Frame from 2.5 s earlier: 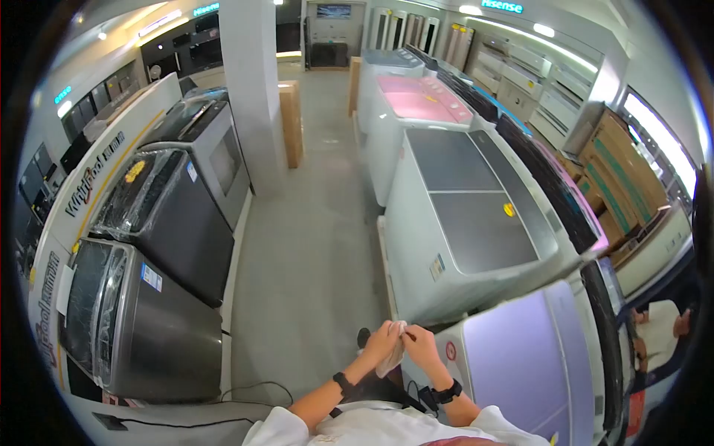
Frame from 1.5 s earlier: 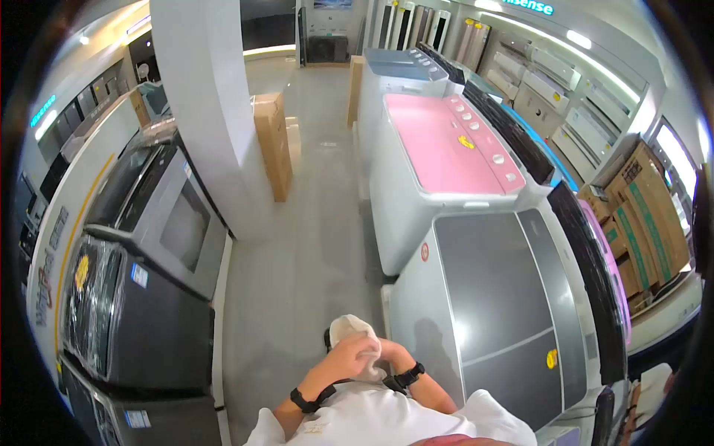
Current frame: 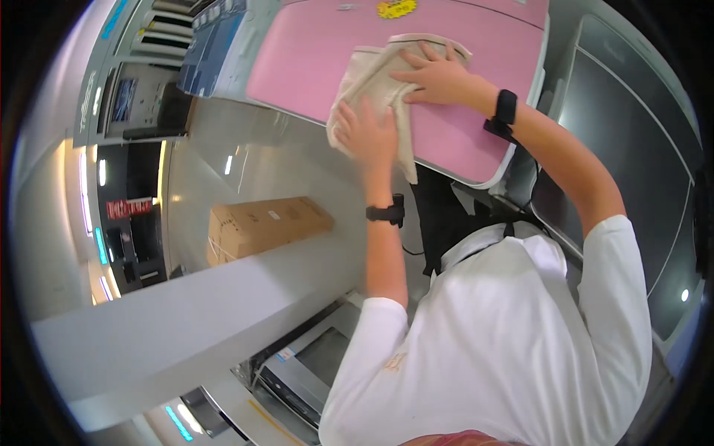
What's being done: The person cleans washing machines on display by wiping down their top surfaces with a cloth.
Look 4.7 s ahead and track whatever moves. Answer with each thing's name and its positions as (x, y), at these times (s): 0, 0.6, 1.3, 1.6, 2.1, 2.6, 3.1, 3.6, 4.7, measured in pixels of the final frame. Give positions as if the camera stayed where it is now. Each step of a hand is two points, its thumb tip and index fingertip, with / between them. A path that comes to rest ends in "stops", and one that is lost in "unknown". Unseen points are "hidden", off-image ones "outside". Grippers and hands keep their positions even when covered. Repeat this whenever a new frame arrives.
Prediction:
beige cleaning cloth: (385, 89) (406, 100) (425, 85) (436, 105) (458, 96) (442, 92) (418, 72) (430, 56) (352, 67)
left hand: (384, 111)/(361, 93) (391, 121)/(377, 97) (416, 111)/(403, 85) (425, 137)/(414, 108) (435, 130)/(432, 99) (398, 130)/(396, 103) (394, 84)/(390, 62) (396, 74)/(391, 52) (324, 96)/(316, 77)
right hand: (413, 99)/(397, 74) (454, 75)/(441, 67) (460, 62)/(449, 51) (490, 100)/(477, 86) (510, 85)/(496, 69) (501, 89)/(488, 78) (451, 64)/(438, 57) (469, 38)/(455, 24) (385, 45)/(369, 43)

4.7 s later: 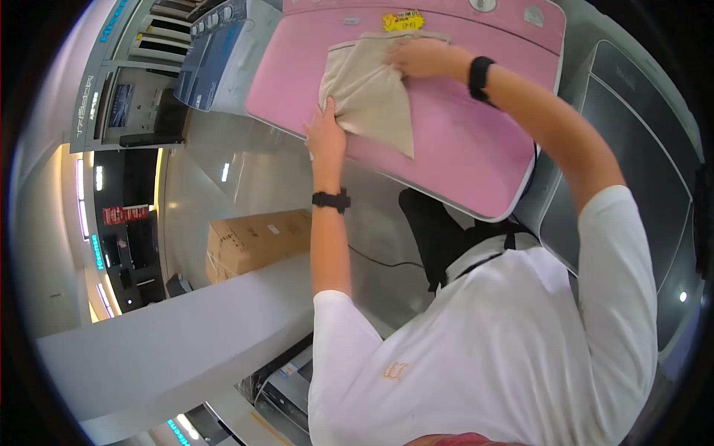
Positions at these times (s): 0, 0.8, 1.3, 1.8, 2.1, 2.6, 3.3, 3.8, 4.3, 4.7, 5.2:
beige cleaning cloth: (366, 89) (302, 72) (284, 50) (268, 109) (300, 115) (441, 145) (497, 163) (592, 246) (588, 237) (590, 248) (600, 244)
left hand: (336, 119)/(328, 98) (284, 86)/(279, 77) (268, 53)/(270, 56) (267, 121)/(264, 115) (299, 140)/(298, 123) (407, 162)/(428, 153) (473, 193)/(489, 167) (549, 260)/(569, 234) (549, 252)/(569, 233) (568, 266)/(584, 246) (580, 261)/(590, 250)
right hand: (401, 68)/(384, 64) (319, 60)/(316, 60) (280, 39)/(273, 36) (278, 115)/(265, 108) (312, 145)/(299, 125) (450, 190)/(460, 167) (505, 211)/(512, 193) (596, 279)/(607, 270) (581, 260)/(598, 248) (605, 263)/(618, 255) (619, 262)/(628, 246)

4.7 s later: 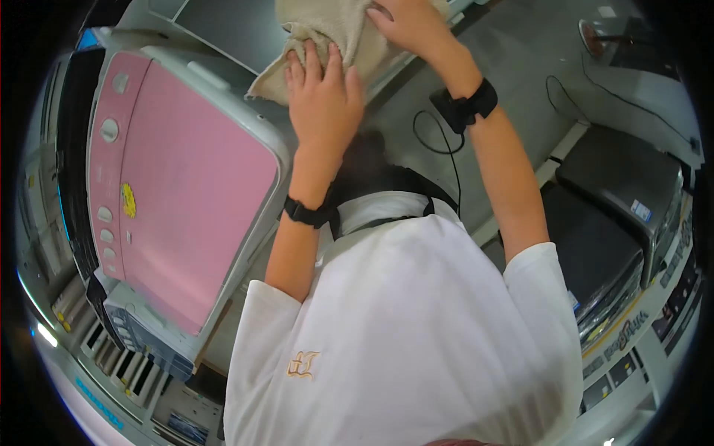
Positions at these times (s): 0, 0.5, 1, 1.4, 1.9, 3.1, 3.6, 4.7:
beige cleaning cloth: (340, 33) (342, 17) outside outside outside (320, 0) (342, 3) outside
left hand: (354, 70)/(333, 45) (349, 51)/(343, 34) (386, 25)/(360, 1) outside outside (245, 1)/(240, 4) (370, 25)/(348, 4) outside
right hand: (373, 9)/outside outside outside outside outside outside outside outside

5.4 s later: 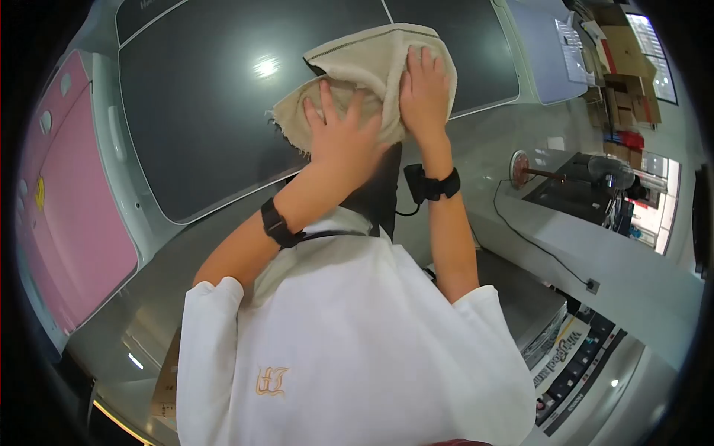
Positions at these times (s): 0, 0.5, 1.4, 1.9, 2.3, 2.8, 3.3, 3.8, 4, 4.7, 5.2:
beige cleaning cloth: (370, 83) (373, 80) (380, 79) (391, 78) (410, 93) (451, 76) (488, 67) (486, 53) (498, 55) (500, 59) (513, 67)
left hand: (379, 146)/(380, 111) (378, 145)/(383, 107) (393, 145)/(392, 108) (402, 144)/(408, 103) (427, 128)/(435, 91) (464, 105)/(467, 72) (492, 75)/(492, 50) (490, 65)/(487, 43) (494, 76)/(494, 54) (500, 84)/(501, 62) (517, 98)/(513, 79)
right hand: (405, 74)/(411, 50) (411, 70)/(418, 44) (419, 74)/(422, 49) (428, 66)/(429, 48) (458, 59)/(459, 41) (482, 37)/(479, 22) (491, 33)/(486, 11) (494, 31)/(492, 10) (508, 57)/(509, 36) (505, 52)/(508, 34) (528, 87)/(527, 74)

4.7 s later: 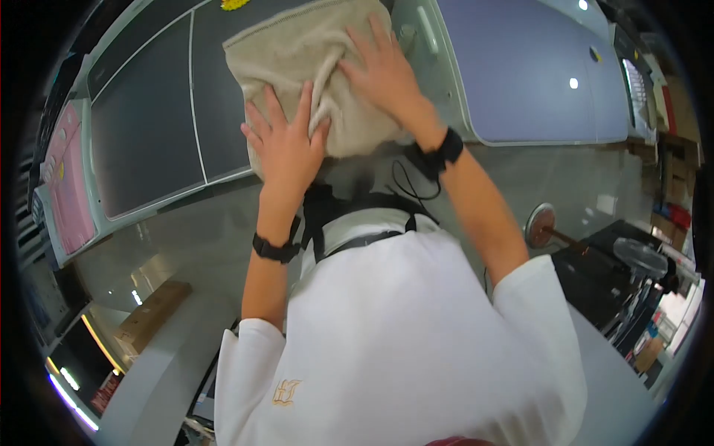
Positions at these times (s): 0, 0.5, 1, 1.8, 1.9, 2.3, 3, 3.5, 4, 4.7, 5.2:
beige cleaning cloth: (318, 78) (343, 86) (483, 80) (530, 93) (534, 96) (564, 102) (579, 103) (587, 93) (601, 89) (608, 103) (620, 104)
left hand: (320, 120)/(312, 85) (362, 137)/(352, 106) (478, 137)/(486, 109) (531, 133)/(527, 112) (533, 139)/(530, 120) (560, 146)/(568, 123) (575, 141)/(583, 123) (589, 118)/(594, 103) (602, 109)/(606, 96) (611, 120)/(615, 109) (622, 100)/(619, 88)
right hand: (343, 62)/(350, 29) (388, 115)/(384, 90) (502, 121)/(510, 104) (548, 111)/(554, 95) (551, 121)/(556, 104) (577, 121)/(582, 108) (596, 127)/(598, 116) (606, 114)/(605, 101) (615, 107)/(612, 96) (617, 120)/(620, 108) (622, 91)/(621, 79)

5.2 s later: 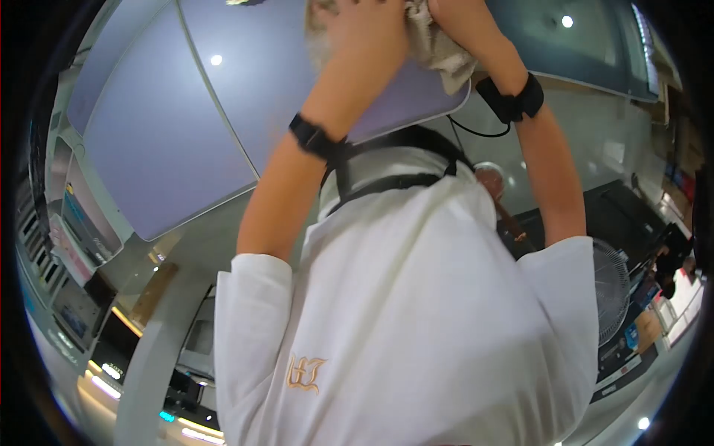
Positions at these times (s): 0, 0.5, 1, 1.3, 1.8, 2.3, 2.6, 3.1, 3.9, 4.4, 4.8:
beige cleaning cloth: (415, 28) (394, 32) (400, 34) (402, 34) (395, 39) (399, 45) (394, 54) (387, 61) (359, 57) (343, 66) (252, 127)
left hand: (397, 20)/outside (567, 191)/(601, 145) (579, 402)/(611, 390) (568, 405)/(596, 397) (565, 400)/(591, 395) (554, 398)/(577, 394) (540, 392)/(563, 390) (514, 333)/(528, 332) (387, 93)/(362, 48) (370, 105)/(349, 63) (273, 153)/(228, 143)
right hand: outside (440, 41)/outside (437, 47)/(451, 1) (438, 48)/(449, 2) (435, 45)/(448, 1) (455, 38)/(459, 5) (457, 35)/(459, 3) (450, 50)/(450, 17) (403, 77)/(396, 38) (382, 94)/(375, 52) (286, 136)/(260, 104)

